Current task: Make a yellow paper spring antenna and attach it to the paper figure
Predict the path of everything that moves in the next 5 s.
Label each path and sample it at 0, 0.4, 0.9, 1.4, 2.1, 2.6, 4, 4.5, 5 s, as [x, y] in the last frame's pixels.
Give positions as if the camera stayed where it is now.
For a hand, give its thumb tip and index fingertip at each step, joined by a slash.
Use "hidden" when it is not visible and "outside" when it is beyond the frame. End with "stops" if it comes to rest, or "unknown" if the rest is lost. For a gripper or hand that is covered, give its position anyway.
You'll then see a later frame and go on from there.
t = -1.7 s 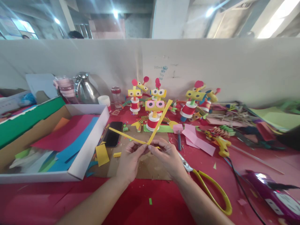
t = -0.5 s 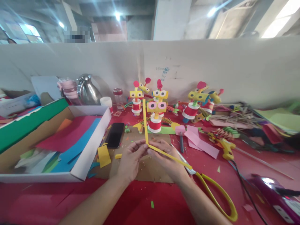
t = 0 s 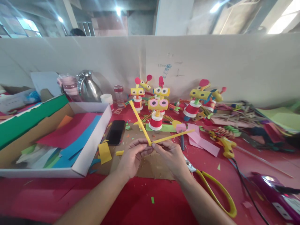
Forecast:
left hand: [148, 144]/[147, 141] [151, 145]/[150, 145] [149, 145]/[148, 143] [149, 145]/[146, 142] [148, 143]/[146, 139] [150, 146]/[148, 141] [150, 151]/[147, 151] [149, 147]/[148, 146] [152, 148]/[153, 145]
right hand: [154, 144]/[150, 142] [153, 145]/[150, 145] [151, 145]/[148, 143] [152, 146]/[150, 145] [150, 148]/[147, 142] [152, 145]/[148, 143] [150, 149]/[146, 150] [149, 147]/[145, 146] [154, 144]/[149, 145]

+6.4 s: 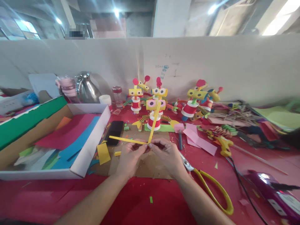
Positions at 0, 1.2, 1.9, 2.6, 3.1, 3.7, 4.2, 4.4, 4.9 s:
left hand: [148, 144]/[147, 143] [149, 148]/[145, 144] [147, 145]/[146, 141] [148, 145]/[147, 144] [146, 143]/[144, 143] [148, 146]/[144, 143] [147, 144]/[144, 142] [147, 143]/[144, 139] [150, 150]/[150, 144]
right hand: [150, 144]/[148, 145] [150, 146]/[149, 144] [151, 145]/[149, 142] [152, 145]/[154, 137] [149, 145]/[147, 142] [150, 145]/[147, 144] [150, 146]/[145, 142] [149, 145]/[146, 143] [151, 150]/[148, 148]

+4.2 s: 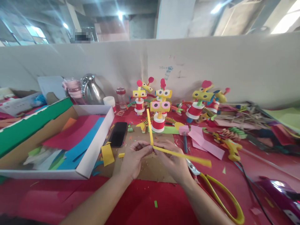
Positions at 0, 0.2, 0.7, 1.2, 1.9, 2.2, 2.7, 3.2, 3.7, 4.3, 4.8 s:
left hand: [152, 147]/[149, 144] [152, 146]/[149, 142] [155, 153]/[155, 147] [155, 150]/[154, 145] [152, 149]/[150, 145] [153, 147]/[149, 146] [155, 148]/[153, 147] [154, 149]/[150, 145] [152, 147]/[149, 143] [152, 148]/[150, 143] [154, 151]/[153, 145]
right hand: [155, 149]/[150, 145] [154, 147]/[151, 146] [156, 152]/[153, 151] [157, 148]/[153, 148] [154, 149]/[151, 148] [154, 149]/[152, 147] [156, 147]/[154, 146] [156, 148]/[152, 148] [155, 149]/[151, 144] [155, 147]/[152, 144] [155, 149]/[150, 148]

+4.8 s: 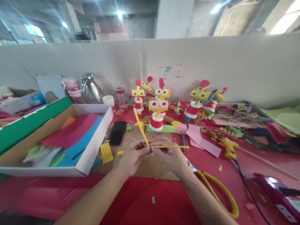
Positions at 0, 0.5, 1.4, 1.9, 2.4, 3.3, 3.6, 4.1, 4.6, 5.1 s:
left hand: [152, 148]/[151, 143] [151, 150]/[138, 148] [150, 150]/[149, 144] [151, 145]/[147, 144] [152, 146]/[149, 143] [150, 144]/[147, 142] [150, 144]/[147, 141] [146, 145]/[142, 140] [150, 150]/[145, 145] [149, 146]/[146, 143]
right hand: [153, 147]/[148, 146] [148, 151]/[145, 148] [150, 147]/[147, 149] [153, 145]/[150, 145] [154, 143]/[151, 144] [152, 146]/[149, 142] [152, 144]/[149, 141] [149, 149]/[146, 143] [152, 149]/[145, 147] [154, 144]/[150, 141]

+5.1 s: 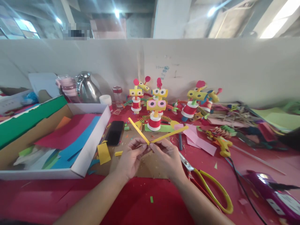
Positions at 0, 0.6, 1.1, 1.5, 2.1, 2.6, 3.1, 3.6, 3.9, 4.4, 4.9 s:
folded yellow paper strips: [150, 144] [150, 145] [150, 147] [148, 143] [148, 143] [145, 149] [146, 150] [147, 156] [144, 153] [142, 141] [146, 144]
left hand: [147, 145]/[144, 142] [148, 145]/[146, 143] [151, 147]/[147, 146] [148, 143]/[145, 143] [149, 146]/[147, 142] [147, 149]/[143, 143] [148, 151]/[142, 143] [149, 155]/[144, 148] [145, 152]/[143, 148] [143, 141]/[141, 140] [148, 145]/[145, 142]
right hand: [153, 144]/[149, 141] [152, 145]/[150, 145] [151, 147]/[150, 145] [150, 145]/[148, 141] [150, 145]/[148, 141] [150, 149]/[144, 146] [152, 151]/[144, 145] [151, 160]/[145, 153] unknown

